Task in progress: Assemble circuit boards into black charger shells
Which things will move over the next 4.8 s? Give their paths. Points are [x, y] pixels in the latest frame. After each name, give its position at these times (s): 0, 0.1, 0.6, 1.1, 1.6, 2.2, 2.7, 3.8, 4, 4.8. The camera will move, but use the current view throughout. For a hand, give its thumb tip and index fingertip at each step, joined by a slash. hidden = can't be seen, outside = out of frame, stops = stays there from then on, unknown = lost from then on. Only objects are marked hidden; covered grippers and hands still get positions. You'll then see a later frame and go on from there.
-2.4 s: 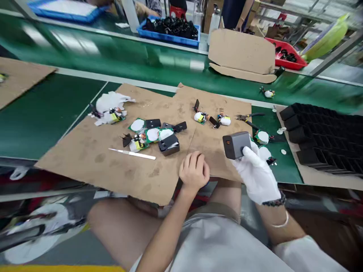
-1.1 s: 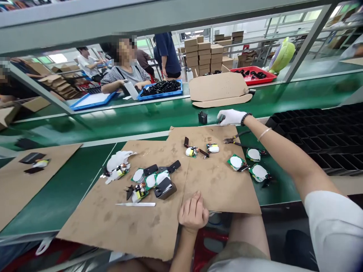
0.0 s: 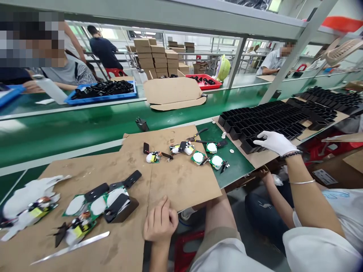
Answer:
bunch of black charger shells: [251, 144] [251, 144] [251, 144] [251, 144] [249, 144] [249, 146] [246, 146] [188, 130] [159, 124] [159, 140]
black charger shell: hidden hidden hidden hidden hidden hidden hidden [187, 138] [156, 130] [154, 146]
right hand: [253, 142]/[257, 140] [253, 142]/[258, 141] [254, 144]/[259, 144] [252, 144]/[256, 138] [251, 145]/[250, 140] [252, 146]/[252, 147] [246, 143]/[246, 143] [191, 132]/[191, 131] [160, 127]/[165, 127] [164, 141]/[159, 141]

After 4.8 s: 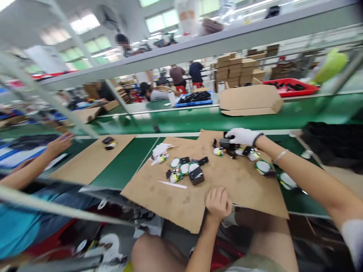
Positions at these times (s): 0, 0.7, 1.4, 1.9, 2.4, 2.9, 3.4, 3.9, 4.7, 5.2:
bunch of black charger shells: hidden outside outside outside outside [254, 137] [252, 141] [255, 142] stops
circuit board with black plug cap: [263, 167] [263, 167] [263, 167] [263, 167] [263, 167] [263, 167] [263, 167] [264, 167] [259, 175] [275, 171]
left hand: [227, 198]/[230, 192] [222, 194]/[229, 191] [222, 193]/[229, 191] [223, 194]/[230, 191] [224, 197]/[229, 193] [226, 197]/[230, 192] [226, 196]/[231, 193] [229, 196]/[231, 196] [227, 190]/[229, 192] [226, 176]/[229, 176]
right hand: [233, 142]/[229, 141] outside outside outside outside [253, 137]/[258, 136] [249, 145]/[255, 144] [262, 171]/[264, 162] [262, 179]/[255, 169] [239, 159]/[234, 156]

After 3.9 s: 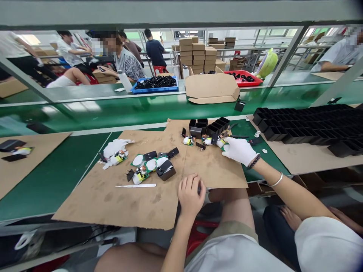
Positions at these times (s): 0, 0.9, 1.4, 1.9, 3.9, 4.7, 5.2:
black charger shell: [196, 132] [196, 132] [196, 132] [197, 129] [194, 178] [186, 193] [187, 192]
circuit board with black plug cap: [188, 141] [188, 141] [188, 141] hidden hidden [200, 190] [202, 189]
circuit board with black plug cap: [227, 148] [223, 156] [235, 150] stops
left hand: [200, 181]/[201, 181] [197, 177]/[200, 178] [195, 164]/[198, 162] [201, 134]/[201, 130] [203, 187]/[191, 169] [198, 199]/[188, 174] [197, 198]/[190, 172]
right hand: [226, 152]/[227, 144] [226, 159]/[220, 151] [206, 145]/[201, 143] unknown

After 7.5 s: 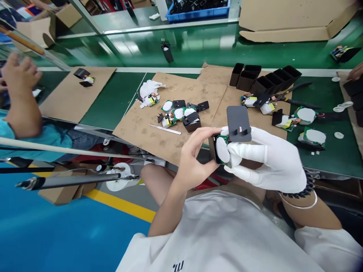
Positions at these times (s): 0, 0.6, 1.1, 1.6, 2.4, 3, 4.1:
black charger shell: [216, 149] [228, 131] [239, 128] [233, 136] [243, 136] [240, 136] [258, 131]
circuit board with black plug cap: hidden [232, 129] [244, 127] [234, 136] hidden hidden hidden
left hand: [219, 158]/[224, 134] [231, 140]/[229, 122] [226, 136]/[225, 121] [237, 146]/[239, 127] [246, 144]/[241, 130] [238, 139]/[236, 133] [233, 141]/[235, 129]

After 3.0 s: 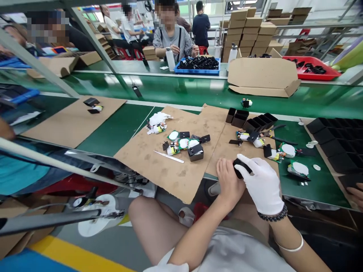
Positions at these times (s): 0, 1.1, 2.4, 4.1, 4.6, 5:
black charger shell: [242, 168] [254, 163] [226, 142] hidden hidden [195, 94]
left hand: [237, 169]/[236, 164] [234, 172]/[234, 160] [241, 175]/[240, 157] unknown
right hand: [239, 163]/[239, 157] [252, 165]/[254, 165] [231, 141]/[223, 141] unknown

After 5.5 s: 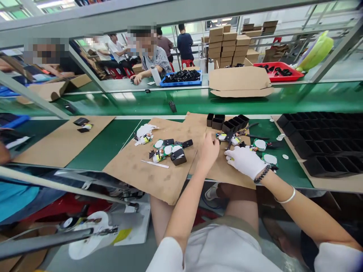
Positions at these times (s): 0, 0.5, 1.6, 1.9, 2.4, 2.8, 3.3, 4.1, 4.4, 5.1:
circuit board with black plug cap: [230, 155] [230, 157] [237, 162] [240, 164] [226, 179] [225, 180] [223, 180] [221, 182] [217, 179] [222, 186]
black charger shell: [210, 119] [206, 132] [218, 153] [219, 165] [212, 178] [212, 180] [212, 180] [213, 181] [212, 178] [222, 188]
left hand: [212, 140]/[214, 135] [209, 137]/[210, 136] [224, 165]/[219, 146] [225, 178]/[220, 157] [219, 189]/[220, 162] [217, 188]/[220, 162] [216, 189]/[221, 163] [219, 190]/[220, 165] [218, 188]/[217, 163] [217, 209]/[223, 179]
right hand: [228, 157]/[227, 155] [232, 159]/[229, 156] [240, 168]/[244, 158] [236, 174]/[248, 161] [227, 185]/[223, 167] [224, 196]/[224, 185] [222, 192]/[220, 180] [219, 189]/[215, 181] [217, 185]/[215, 183] [227, 178]/[218, 167]

